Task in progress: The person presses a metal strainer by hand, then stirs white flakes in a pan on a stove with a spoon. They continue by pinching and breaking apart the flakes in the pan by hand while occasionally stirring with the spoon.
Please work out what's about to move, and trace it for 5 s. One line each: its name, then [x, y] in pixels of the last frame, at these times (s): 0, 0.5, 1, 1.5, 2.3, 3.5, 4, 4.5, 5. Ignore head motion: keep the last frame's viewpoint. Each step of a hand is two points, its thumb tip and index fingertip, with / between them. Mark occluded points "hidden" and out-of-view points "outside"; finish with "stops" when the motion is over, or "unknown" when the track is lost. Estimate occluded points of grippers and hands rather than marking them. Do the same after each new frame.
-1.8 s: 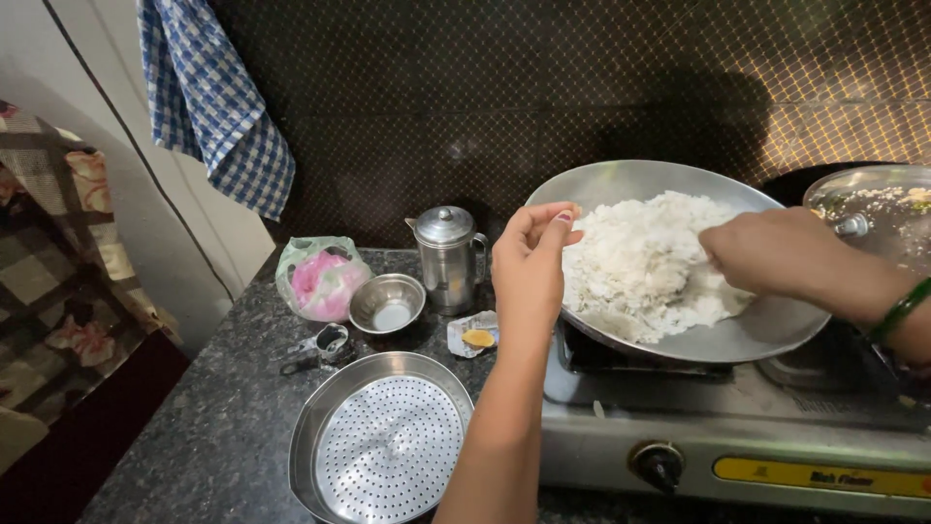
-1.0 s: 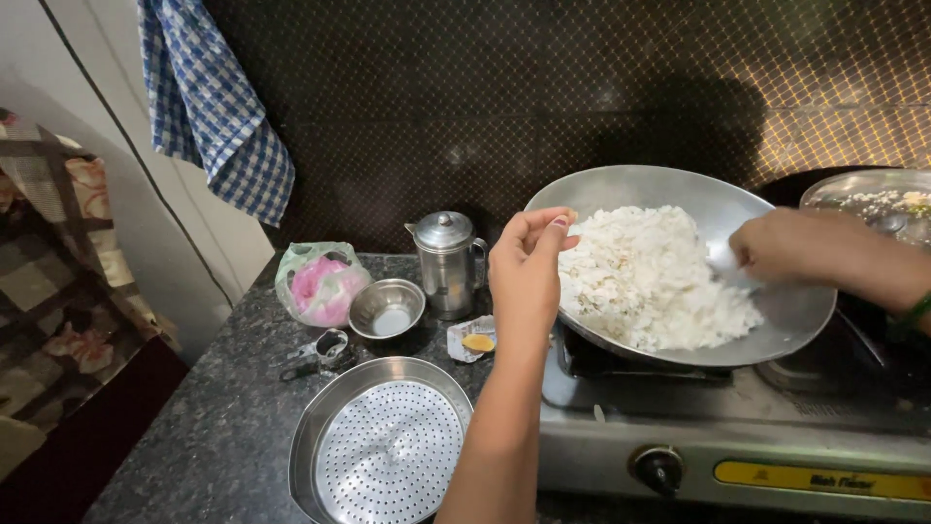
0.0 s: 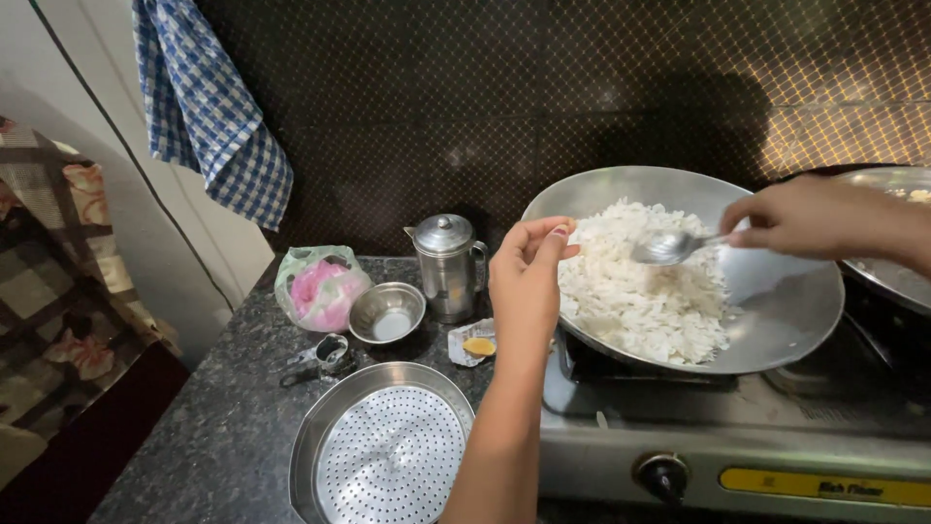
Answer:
steel slotted spoon: [732, 237] [700, 191] [708, 195] [736, 238] [718, 217] [765, 241] [767, 232] [720, 275] [744, 254]
heap of white flakes: [643, 282] [639, 291] [653, 304] [654, 308] [648, 302] [662, 313] [666, 301] [666, 307] [674, 300]
left hand: [557, 229]/[565, 224] [553, 235]/[561, 229] [551, 239]/[559, 231] [566, 232]/[576, 224] [570, 234]/[578, 227] [572, 237]/[579, 230] [583, 233]/[592, 225] [609, 242]/[613, 234] [704, 279]/[716, 242]
right hand: [735, 243]/[731, 231] [716, 202]/[684, 190] [694, 203]/[672, 201] [720, 274]/[703, 268] [720, 226]/[707, 209] [762, 264]/[732, 266] [759, 237]/[740, 225] [747, 284]/[706, 268] [763, 257]/[752, 252]

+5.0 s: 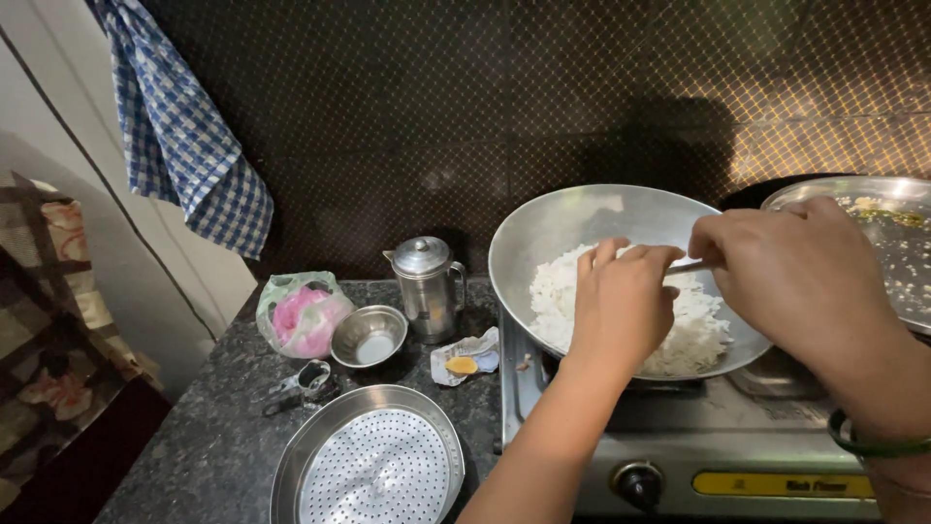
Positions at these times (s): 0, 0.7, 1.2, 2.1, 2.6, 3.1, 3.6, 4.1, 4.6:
steel slotted spoon: [704, 263] [709, 244] [755, 241] [666, 283] [700, 274] [646, 298] [714, 242] [642, 267] [666, 266]
left hand: [669, 289]/[678, 253] [659, 262]/[670, 262] [619, 250]/[612, 230] [563, 248]/[562, 234] [564, 254]/[565, 242] [556, 255]/[558, 240] [554, 257]/[557, 241] [553, 252]/[554, 240] [560, 253]/[563, 240]
right hand: [721, 266]/[712, 261] [712, 242]/[704, 233] [757, 234]/[758, 228] [666, 286]/[663, 275] [706, 267]/[702, 268] [652, 297]/[644, 288] [712, 240]/[708, 234] [646, 284]/[626, 272] [657, 283]/[652, 270]

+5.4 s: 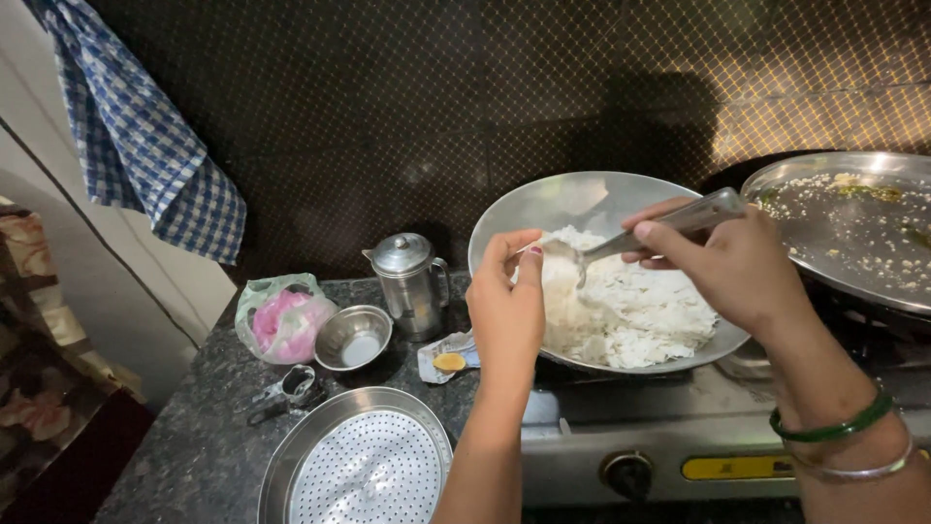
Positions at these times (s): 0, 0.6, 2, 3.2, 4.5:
steel slotted spoon: [633, 240] [719, 230] [639, 203] [698, 275] [666, 296]
right hand: [646, 225]/[633, 225] [720, 223]/[720, 212] [641, 202]/[633, 190] [744, 282]/[735, 258] [664, 300]/[666, 303]

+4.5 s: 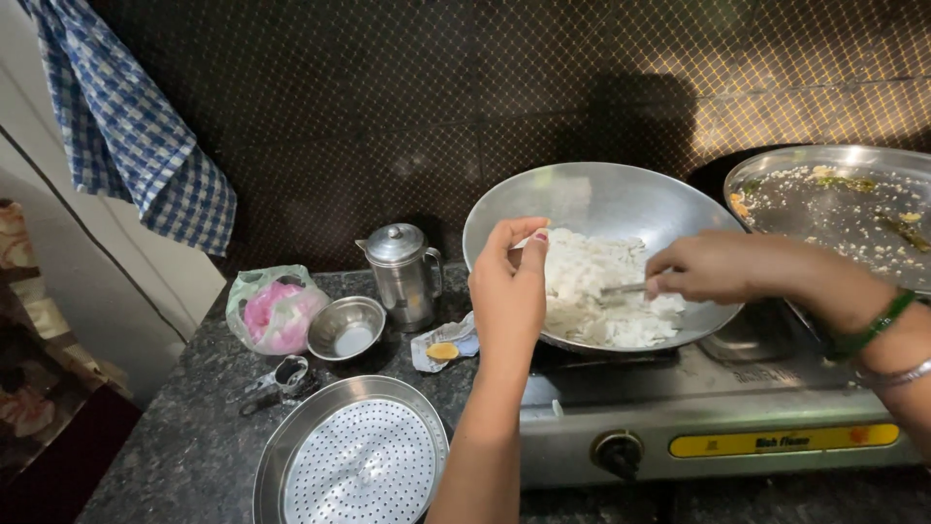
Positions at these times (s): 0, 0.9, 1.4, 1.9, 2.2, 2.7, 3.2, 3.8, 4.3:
steel slotted spoon: [658, 285] [637, 300] [675, 265] [661, 216] [683, 208] [672, 247] [650, 248] [640, 276] [631, 269]
heap of white flakes: [604, 291] [609, 284] [620, 261] [626, 263] [625, 267] [623, 280] [604, 270] stops
left hand: [537, 238]/[539, 225] [520, 237]/[523, 226] [523, 238]/[526, 227] [524, 240]/[530, 228] [523, 241]/[526, 229] [525, 240]/[528, 228] [562, 235]/[558, 234] [588, 294]/[590, 283] [613, 264]/[607, 249]
right hand: [655, 288]/[657, 292] [651, 296]/[640, 292] [706, 270]/[711, 265] [716, 227]/[683, 216] [717, 218]/[688, 210] [718, 256]/[693, 243] [676, 257]/[661, 247] [645, 292]/[642, 271] [621, 278]/[625, 265]

